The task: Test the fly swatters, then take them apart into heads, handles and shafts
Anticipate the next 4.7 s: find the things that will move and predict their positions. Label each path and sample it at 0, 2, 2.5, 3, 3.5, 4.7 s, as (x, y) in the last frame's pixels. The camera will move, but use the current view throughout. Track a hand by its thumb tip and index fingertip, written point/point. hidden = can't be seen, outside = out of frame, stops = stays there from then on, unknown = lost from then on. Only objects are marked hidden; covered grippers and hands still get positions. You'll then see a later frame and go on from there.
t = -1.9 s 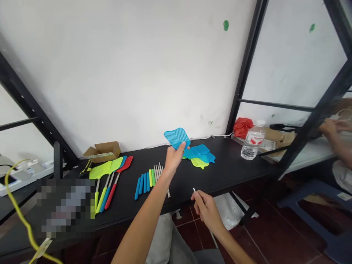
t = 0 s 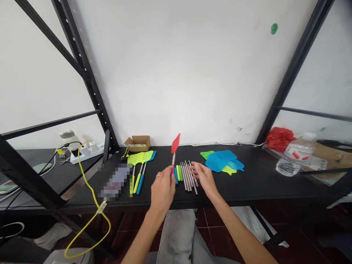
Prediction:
red swatter head: (175, 143) (229, 124) (206, 149) (200, 151) (198, 122) (214, 149)
red swatter handle: (171, 173) (172, 194) (163, 176) stops
metal swatter shaft: (173, 159) (220, 160) (213, 188) (217, 194) (234, 181) (199, 175)
left hand: (172, 176)/(173, 169) (175, 206)/(177, 223) (167, 178)/(165, 176) (207, 158)/(207, 170) (204, 127)/(203, 134) (148, 178)/(142, 178)
right hand: (197, 163)/(192, 163) (222, 141)/(222, 144) (209, 164)/(206, 168) (209, 167)/(208, 175) (228, 159)/(227, 167) (198, 170)/(194, 161)

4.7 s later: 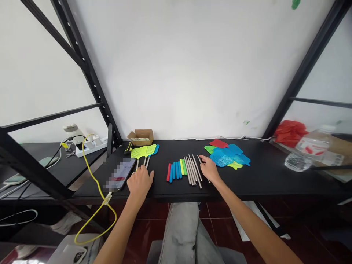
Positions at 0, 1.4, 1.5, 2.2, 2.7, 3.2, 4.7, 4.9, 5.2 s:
blue swatter head: (156, 149) (210, 138) (209, 137) (204, 141) (199, 143) (202, 146) (225, 155) stops
blue swatter handle: hidden (197, 172) (193, 172) (166, 167) stops
metal swatter shaft: (148, 161) (204, 159) (204, 158) (216, 171) (213, 174) (222, 180) (222, 183) (214, 182) (207, 174)
left hand: (152, 172)/(146, 172) (202, 166)/(201, 169) (206, 169)/(208, 176) (167, 168)/(163, 162) (178, 162)/(177, 157) (209, 152)/(206, 156) (204, 143)/(200, 148) (168, 153)/(166, 153) (152, 170)/(148, 169)
right hand: (202, 164)/(198, 155) (203, 150)/(200, 153) (208, 145)/(207, 149) (211, 156)/(206, 157) (207, 157)/(202, 159) (212, 158)/(210, 165) (217, 160)/(212, 165) (210, 159)/(208, 154) (202, 158)/(200, 152)

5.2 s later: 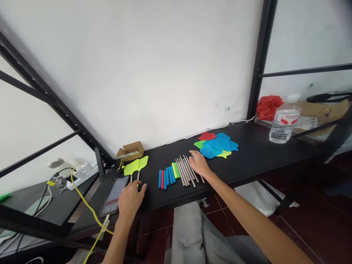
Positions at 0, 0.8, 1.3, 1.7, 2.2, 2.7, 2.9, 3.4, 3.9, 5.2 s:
lime green swatter head: (142, 163) (167, 142) (191, 138) (191, 140) (191, 141) (185, 136) (188, 131) (191, 139) (186, 141) (207, 146)
lime green swatter handle: (137, 188) (166, 170) (197, 165) (199, 168) (197, 167) (186, 158) (188, 170) (153, 180) stops
metal swatter shaft: (139, 175) (166, 158) (195, 153) (196, 156) (195, 155) (187, 148) (189, 149) (205, 167) (203, 168) hidden
left hand: (144, 184)/(141, 183) (166, 173)/(166, 168) (200, 167)/(196, 165) (201, 170)/(202, 174) (200, 169)/(200, 170) (189, 155)/(192, 164) (187, 162)/(193, 170) (153, 180)/(151, 183) (168, 162)/(170, 164) (206, 144)/(200, 151)
right hand: (191, 157)/(189, 152) (191, 154)/(188, 155) (193, 152)/(191, 154) (194, 150)/(192, 156) (193, 151)/(192, 157) (184, 140)/(183, 148) (187, 132)/(187, 140) (193, 154)/(194, 160) (192, 154)/(189, 156) (191, 161)/(188, 158)

